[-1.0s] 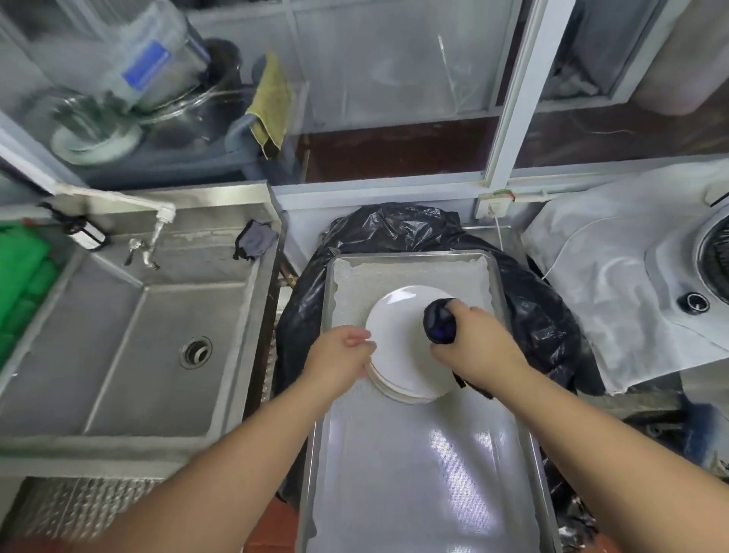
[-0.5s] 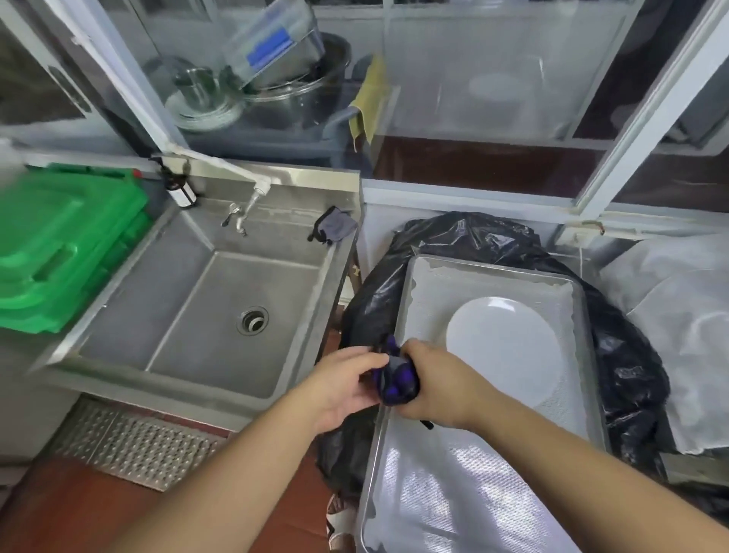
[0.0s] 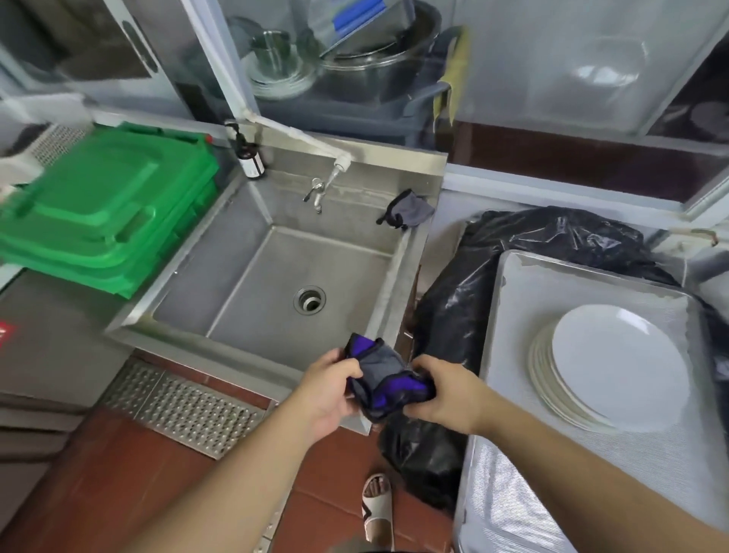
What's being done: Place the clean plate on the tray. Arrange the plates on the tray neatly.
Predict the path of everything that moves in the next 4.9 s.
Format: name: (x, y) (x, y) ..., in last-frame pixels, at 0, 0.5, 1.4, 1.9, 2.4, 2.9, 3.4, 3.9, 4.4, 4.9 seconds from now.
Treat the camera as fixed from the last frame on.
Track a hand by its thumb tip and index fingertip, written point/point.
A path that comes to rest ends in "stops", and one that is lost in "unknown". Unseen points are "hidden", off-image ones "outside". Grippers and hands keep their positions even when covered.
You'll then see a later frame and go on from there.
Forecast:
dark grey and purple cloth: (385, 377) (346, 391) (347, 392) (354, 382) stops
stack of round white plates: (613, 368) (613, 368) (613, 368) (613, 368) (613, 368) (611, 367) (603, 368) (599, 368) (610, 384) (591, 432)
left hand: (357, 381)/(369, 358) (328, 383)/(327, 371) (322, 383)/(329, 362) (437, 349)/(444, 333) (561, 337)/(549, 322) (582, 332)/(549, 333) (564, 332)/(559, 343) (567, 334)/(557, 342) (570, 347)/(557, 352) (541, 400)/(525, 398)
right hand: (404, 411)/(410, 379) (361, 409)/(376, 384) (380, 399)/(384, 369) (518, 379)/(534, 356) (673, 359)/(705, 350) (668, 360)/(678, 370) (642, 366)/(631, 375) (638, 363)/(627, 370) (654, 383)/(638, 384) (641, 425)/(622, 420)

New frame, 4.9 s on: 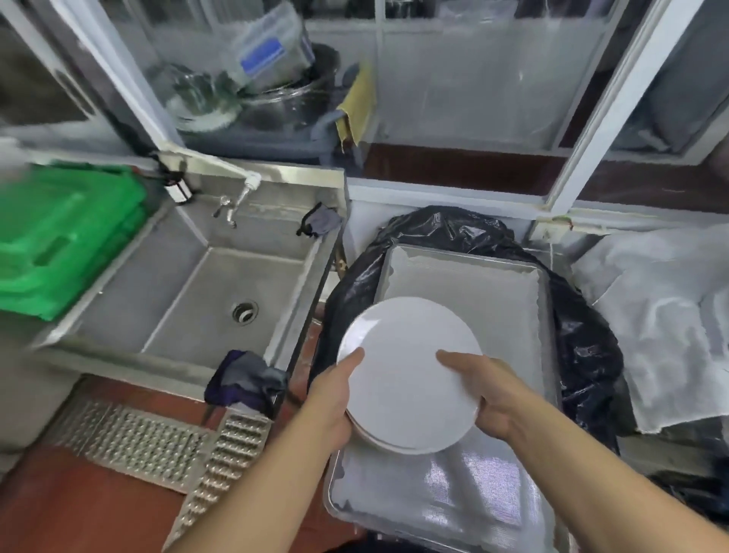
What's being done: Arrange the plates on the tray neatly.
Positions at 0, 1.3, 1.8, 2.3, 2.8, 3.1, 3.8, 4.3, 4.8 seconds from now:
stack of round white plates: (410, 373) outside hidden hidden hidden hidden hidden hidden hidden

